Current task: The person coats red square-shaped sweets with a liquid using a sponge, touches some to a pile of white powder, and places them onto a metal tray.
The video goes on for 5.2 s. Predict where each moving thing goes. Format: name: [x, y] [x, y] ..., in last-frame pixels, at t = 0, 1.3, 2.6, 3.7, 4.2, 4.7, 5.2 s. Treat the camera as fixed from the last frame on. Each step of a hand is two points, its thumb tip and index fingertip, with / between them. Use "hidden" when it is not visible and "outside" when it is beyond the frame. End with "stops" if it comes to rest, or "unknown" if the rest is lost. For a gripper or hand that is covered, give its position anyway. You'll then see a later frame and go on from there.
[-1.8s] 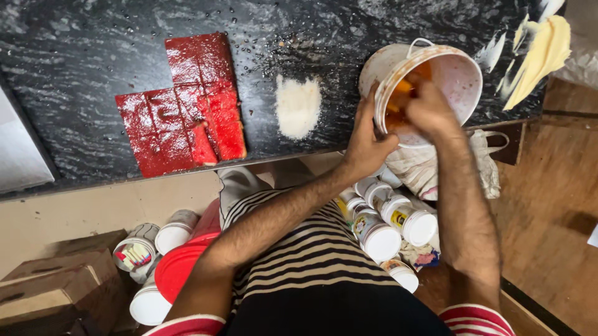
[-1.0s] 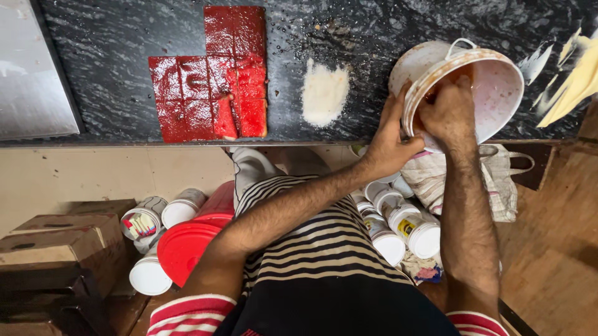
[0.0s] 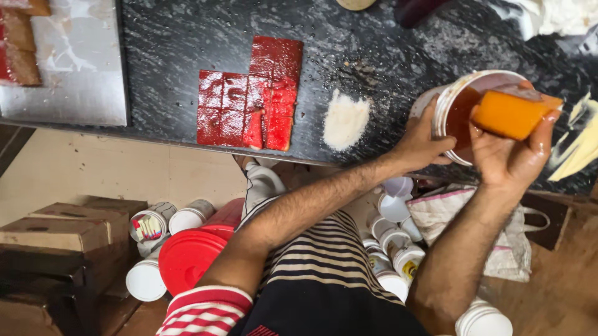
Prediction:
white plastic syrup bucket: [470, 116] [461, 125] [461, 125] [461, 125] [461, 125] [477, 119] [477, 129]
red-topped square cake piece: [512, 114] [505, 86] [370, 98] outside outside hidden hidden
red-topped square cake piece: [211, 89] [211, 89] [211, 89] [211, 89] [240, 102] [550, 106] [457, 122]
left hand: [454, 141]/[439, 94] [349, 173]/[348, 147] [256, 130]/[257, 116] [114, 118]/[124, 101] [218, 153]/[222, 136] [458, 152]/[436, 106] [436, 160]/[437, 108]
right hand: [559, 120]/[527, 94] [498, 92]/[529, 84] [390, 105]/[424, 94] [169, 84]/[165, 36] [244, 111]/[250, 84] [561, 98]/[562, 77] [443, 125]/[447, 112]

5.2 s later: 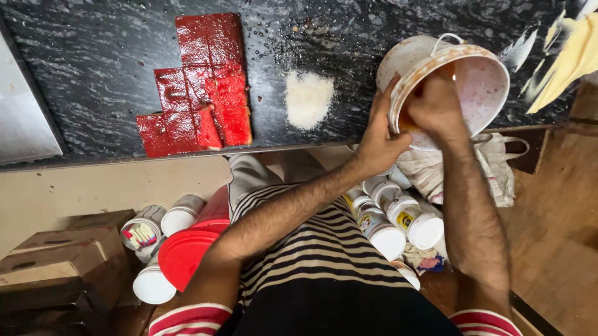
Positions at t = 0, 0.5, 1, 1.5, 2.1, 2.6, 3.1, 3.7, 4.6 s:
white plastic syrup bucket: [444, 92] [445, 95] [443, 98] [447, 88] [439, 77] [440, 84] stops
red-topped square cake piece: [420, 89] [428, 86] [421, 93] [448, 85] [479, 64] [519, 65] [488, 64] [351, 77] [329, 79]
left hand: [406, 133]/[397, 77] [409, 131]/[394, 77] [406, 140]/[392, 82] [419, 127]/[398, 69] [423, 110]/[402, 55] [380, 135]/[369, 110] [293, 162]/[295, 137] [234, 173]/[235, 143] [130, 153]/[130, 131]
right hand: [409, 93]/[411, 78] [425, 91]/[433, 67] [407, 99]/[417, 82] [457, 91]/[444, 76] [523, 66]/[485, 35] [567, 59]/[530, 44] [518, 60]/[497, 40] [367, 68]/[382, 64] [347, 78]/[393, 55]

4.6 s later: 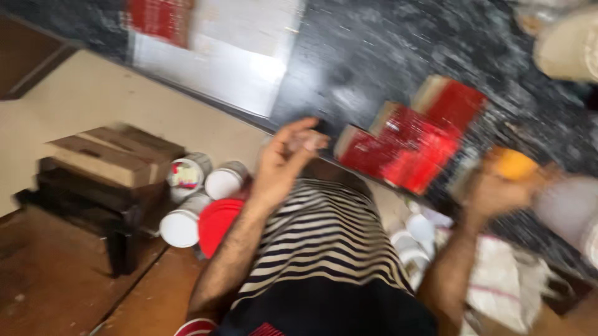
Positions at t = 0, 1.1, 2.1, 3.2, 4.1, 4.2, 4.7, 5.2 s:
white plastic syrup bucket: [572, 213] hidden outside outside outside outside outside [595, 215]
red-topped square cake piece: [513, 164] outside stops
red-topped square cake piece: [355, 149] [355, 149] [584, 218] [558, 220] outside outside outside outside
left hand: [313, 143]/[315, 121] [259, 157]/[273, 115] [543, 238]/[565, 186] [530, 240]/[552, 187] [546, 227]/[545, 169] [553, 225]/[547, 167] [563, 217]/[551, 160] [521, 221]/[506, 192]
right hand: [504, 159]/[567, 166] [315, 150]/[329, 96] [549, 206]/[590, 190] [543, 201]/[565, 189] outside outside outside outside

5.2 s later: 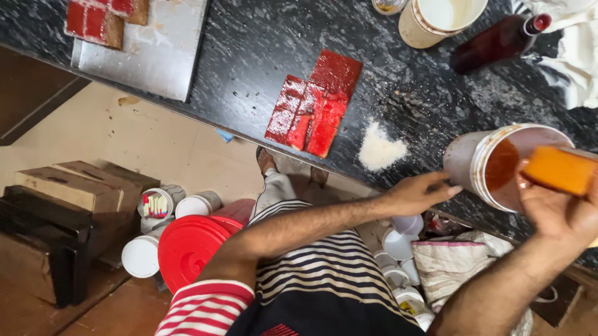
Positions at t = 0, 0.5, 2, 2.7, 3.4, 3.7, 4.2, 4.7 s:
white plastic syrup bucket: [505, 166] [505, 166] [505, 166] [505, 166] [505, 166] [505, 166] [529, 185] [525, 188]
red-topped square cake piece: [561, 171] [573, 177] [427, 141] [149, 62] [151, 53] stops
red-topped square cake piece: [292, 93] [292, 93] [292, 93] [299, 96] [307, 98] [327, 82] [530, 177] [524, 179]
left hand: [454, 194]/[445, 173] [398, 202]/[400, 187] [307, 170]/[313, 144] [152, 179]/[189, 148] [238, 200]/[261, 156] [329, 247]/[359, 210] [493, 209]/[480, 159] [474, 211]/[476, 157]
right hand: [596, 174]/[571, 153] outside/[590, 167] [432, 146]/[470, 152] [193, 101]/[220, 66] [317, 121]/[339, 101] [333, 117]/[351, 82] [503, 191]/[543, 179] [520, 181]/[511, 172]

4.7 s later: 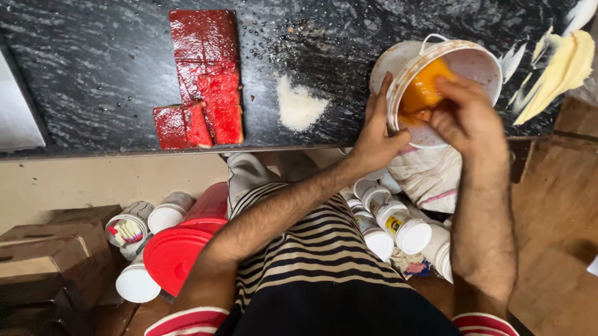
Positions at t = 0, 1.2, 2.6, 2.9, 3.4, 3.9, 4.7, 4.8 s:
white plastic syrup bucket: [437, 92] [431, 91] [421, 76] [421, 76] [421, 76] [421, 76] hidden hidden
red-topped square cake piece: [427, 86] [416, 86] [478, 57] [469, 51] [321, 55] [318, 87] [142, 99] [75, 88]
left hand: [402, 132]/[386, 73] [399, 138]/[378, 77] [344, 121]/[327, 81] [314, 155]/[305, 120] [246, 165]/[232, 128] [231, 160]/[220, 127] [65, 173]/[45, 153] [7, 180]/outside
right hand: [433, 84]/[425, 76] [415, 83]/[411, 72] [521, 50]/[482, 38] [501, 50]/[481, 31] [333, 53]/[354, 44] [317, 82]/[352, 63] [188, 99]/[191, 60] [121, 86]/[137, 48]

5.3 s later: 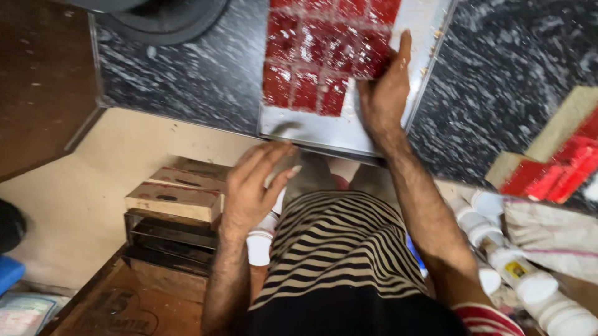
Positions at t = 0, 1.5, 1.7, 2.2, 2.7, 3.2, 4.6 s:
red-topped square cake piece: [512, 175] hidden outside outside outside outside outside
left hand: [292, 169]/[288, 144] outside outside outside outside outside outside
right hand: [362, 71]/[415, 34] outside outside outside outside outside outside

